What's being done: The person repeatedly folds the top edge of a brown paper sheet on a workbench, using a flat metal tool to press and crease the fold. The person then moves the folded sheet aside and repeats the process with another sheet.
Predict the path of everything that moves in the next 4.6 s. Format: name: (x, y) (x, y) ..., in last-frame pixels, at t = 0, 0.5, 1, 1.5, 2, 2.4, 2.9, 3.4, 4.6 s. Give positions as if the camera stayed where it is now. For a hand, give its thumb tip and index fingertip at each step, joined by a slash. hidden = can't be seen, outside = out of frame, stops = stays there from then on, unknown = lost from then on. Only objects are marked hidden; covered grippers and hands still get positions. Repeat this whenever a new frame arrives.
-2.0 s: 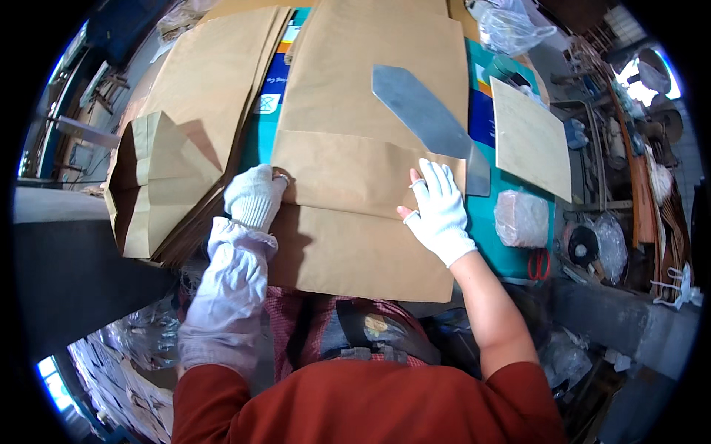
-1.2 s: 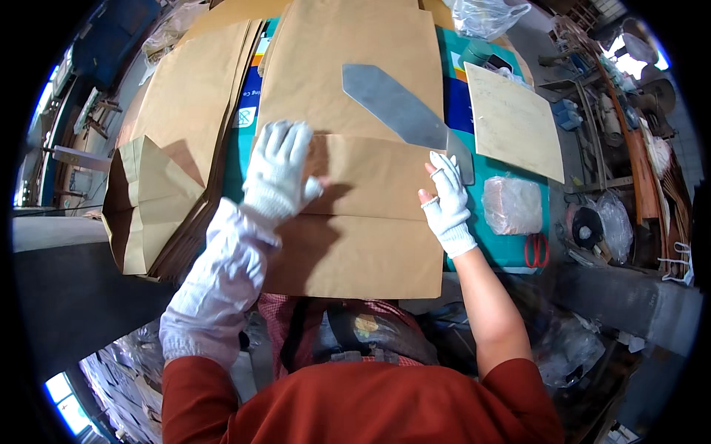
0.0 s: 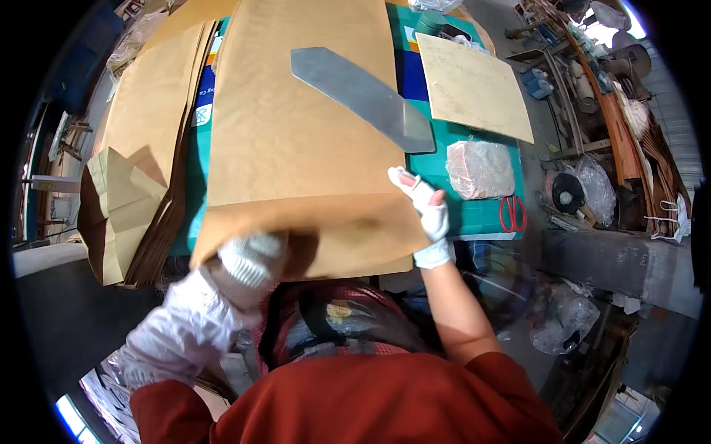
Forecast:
flat pointed metal plate: (363, 97) (363, 97) (363, 97) (363, 97) (363, 97) (363, 97) (363, 97) (342, 90) (295, 201)
brown paper bag sheet: (309, 128) (300, 125) (300, 141) (296, 136) (288, 136) (288, 147) (285, 133) (288, 144) (281, 130)
left hand: (281, 235)/(282, 210) (353, 213)/(361, 203) (311, 163)/(310, 125) (184, 186)/(207, 168) (189, 211)/(215, 178) (169, 223)/(191, 183) (253, 216)/(235, 177) (266, 228)/(245, 180) (259, 250)/(251, 217)
right hand: (445, 191)/(397, 171) (391, 183)/(375, 157) (350, 200)/(357, 164) (318, 190)/(329, 151) (290, 227)/(274, 208) (265, 228)/(254, 222) (281, 167)/(288, 155) (307, 118)/(322, 98) (333, 168)/(341, 164)

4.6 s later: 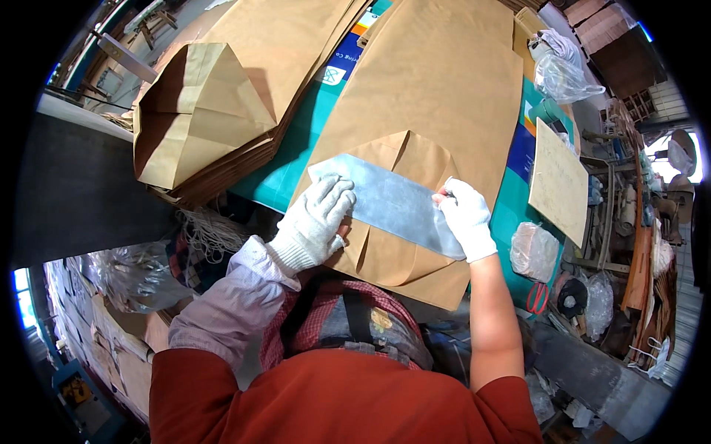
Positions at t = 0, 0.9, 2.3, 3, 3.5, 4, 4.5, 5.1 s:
flat pointed metal plate: (389, 205) (393, 201) (404, 197) (481, 147) stops
brown paper bag sheet: (417, 139) (435, 145) (438, 124) (418, 120) (264, 60) stops
brown paper bag sheet: hidden hidden (422, 134) (422, 134) (422, 134) (422, 134) (437, 161) (435, 161)
left hand: (337, 231)/(351, 198) (330, 235)/(355, 200) (360, 179)/(364, 144) (299, 118)/(305, 117) (158, 107)/(153, 107) (143, 112)/(148, 82) (339, 188)/(355, 157) (342, 185)/(355, 157)
right hand: (437, 197)/(444, 197) (435, 221)/(432, 211) (434, 226)/(462, 204) (451, 230)/(463, 218) (269, 127)/(266, 118) (437, 224)/(462, 203) (468, 239)/(481, 235) (470, 236)/(482, 232)

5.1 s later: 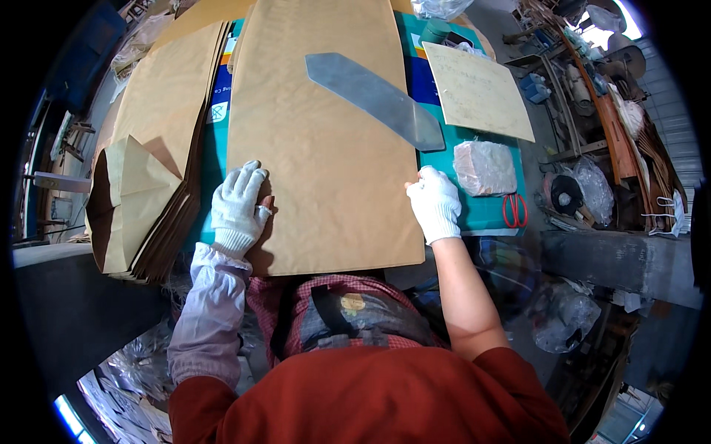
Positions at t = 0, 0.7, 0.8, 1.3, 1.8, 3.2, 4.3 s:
brown paper bag sheet: (324, 139) (324, 139) (326, 140) (320, 137) (323, 138) (309, 107) (311, 108)
left hand: (265, 202)/(261, 173) (262, 202)/(261, 173) (261, 203)/(261, 173) (231, 208)/(242, 188) (231, 215)/(239, 185) (235, 183)/(231, 190) (321, 201)/(323, 150)
right hand: (408, 185)/(420, 176) (422, 182)/(418, 183) (422, 182)/(418, 182) (410, 201)/(412, 188) (424, 187)/(420, 185) (408, 176)/(423, 184) (317, 183)/(318, 147)

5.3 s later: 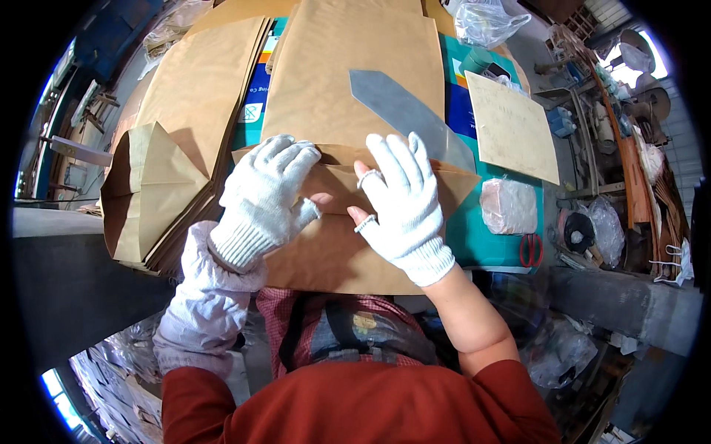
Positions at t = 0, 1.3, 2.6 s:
brown paper bag sheet: (355, 120) (356, 153) (344, 155)
left hand: (312, 193)/(315, 150) (356, 208)/(358, 182) (216, 201)/(258, 176)
right hand: (359, 214)/(363, 168) (393, 224)/(406, 189) (304, 235)/(292, 220)

